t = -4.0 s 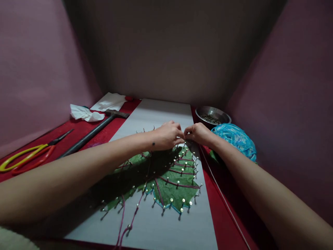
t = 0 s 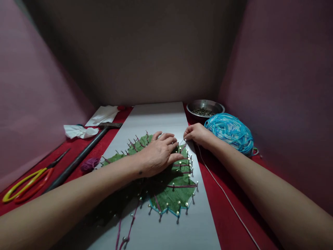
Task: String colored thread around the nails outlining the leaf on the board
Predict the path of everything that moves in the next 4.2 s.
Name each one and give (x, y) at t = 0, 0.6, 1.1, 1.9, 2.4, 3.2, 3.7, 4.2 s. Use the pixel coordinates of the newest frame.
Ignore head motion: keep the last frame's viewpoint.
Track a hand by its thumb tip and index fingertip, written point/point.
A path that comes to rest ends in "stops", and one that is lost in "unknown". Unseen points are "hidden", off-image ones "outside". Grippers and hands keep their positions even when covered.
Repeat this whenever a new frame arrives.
white strand of yarn: (199, 149) (199, 149) (198, 148) (190, 128) (201, 109) (180, 137) (188, 129) (190, 128)
left hand: (184, 158)/(181, 149) (184, 160)/(177, 154) (181, 157)/(178, 150) (177, 136)/(178, 137) (171, 136)/(172, 138) (169, 139)/(169, 143) (169, 145)/(171, 151) (171, 139)/(171, 142)
right hand: (184, 139)/(184, 138) (185, 139)/(183, 139) (184, 140)/(183, 138) (192, 127)/(190, 127) (201, 101)/(203, 104) (184, 139)/(178, 139) (180, 144)/(173, 148) (178, 145)/(173, 147)

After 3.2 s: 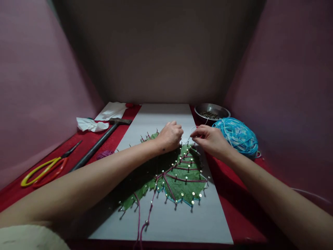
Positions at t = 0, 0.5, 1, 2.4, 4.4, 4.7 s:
white strand of yarn: (190, 136) (199, 129) (199, 129) (194, 131) (201, 132) (200, 129)
left hand: (180, 137)/(180, 141) (181, 142)/(181, 148) (181, 137)/(181, 140) (181, 137)/(181, 136) unknown
right hand: (195, 138)/(190, 138) (190, 142)/(183, 146) (188, 143)/(183, 145) (194, 146)/(184, 151) (194, 146)/(182, 150) (194, 145)/(183, 149)

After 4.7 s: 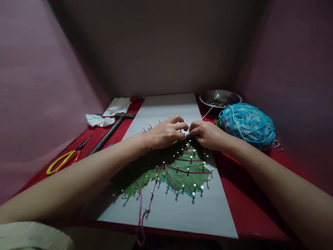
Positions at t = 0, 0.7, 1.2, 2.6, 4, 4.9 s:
white strand of yarn: (203, 117) (182, 137) (180, 129) (179, 133) (181, 126) (181, 128)
left hand: (181, 136)/(181, 143) (178, 141)/(177, 142) (174, 134)/(172, 138) (172, 135)/(172, 139) (178, 128)/(180, 131) (177, 128)/(180, 130)
right hand: (197, 136)/(185, 140) (188, 135)/(183, 138) (186, 122)/(180, 123) (192, 136)/(183, 144) (184, 126)/(179, 124) (182, 125)/(181, 127)

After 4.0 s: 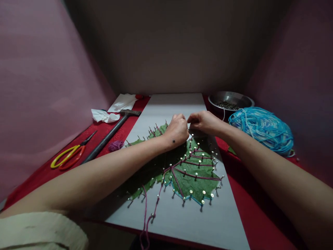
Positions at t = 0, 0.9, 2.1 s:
right hand: (192, 127)/(186, 125) (190, 126)/(189, 128) (195, 131)/(192, 135)

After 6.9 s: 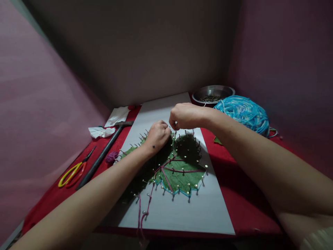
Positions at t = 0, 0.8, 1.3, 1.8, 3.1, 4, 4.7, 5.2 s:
white strand of yarn: (175, 133) (174, 132) (171, 130) (173, 132) (174, 129) (174, 128) (172, 129) (168, 125)
left hand: (167, 129)/(170, 135) (161, 127)/(161, 132) (162, 127)/(163, 132) unknown
right hand: (179, 126)/(175, 130) (176, 127)/(174, 127) (176, 131)/(174, 133) (180, 130)/(177, 131) (186, 129)/(180, 136) (183, 132)/(179, 139) (181, 132)/(180, 137) (170, 126)/(165, 125)

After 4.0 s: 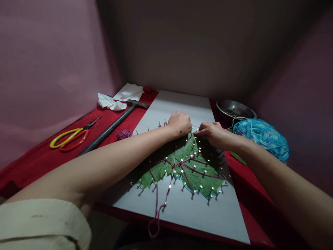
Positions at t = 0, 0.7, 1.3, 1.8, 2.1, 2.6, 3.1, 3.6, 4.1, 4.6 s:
white strand of yarn: (195, 128) (194, 128) (190, 123) (193, 126) (196, 129) (197, 128) (197, 129) (198, 130) (200, 131) (195, 129)
right hand: (203, 135)/(196, 140) (203, 134)/(198, 138) (192, 124)/(185, 122) (194, 125)/(191, 125) (205, 127)/(201, 128) (207, 128)/(202, 128) (206, 129)/(200, 128) (204, 131)/(200, 131) (204, 130)/(200, 131) (203, 130)/(197, 129)

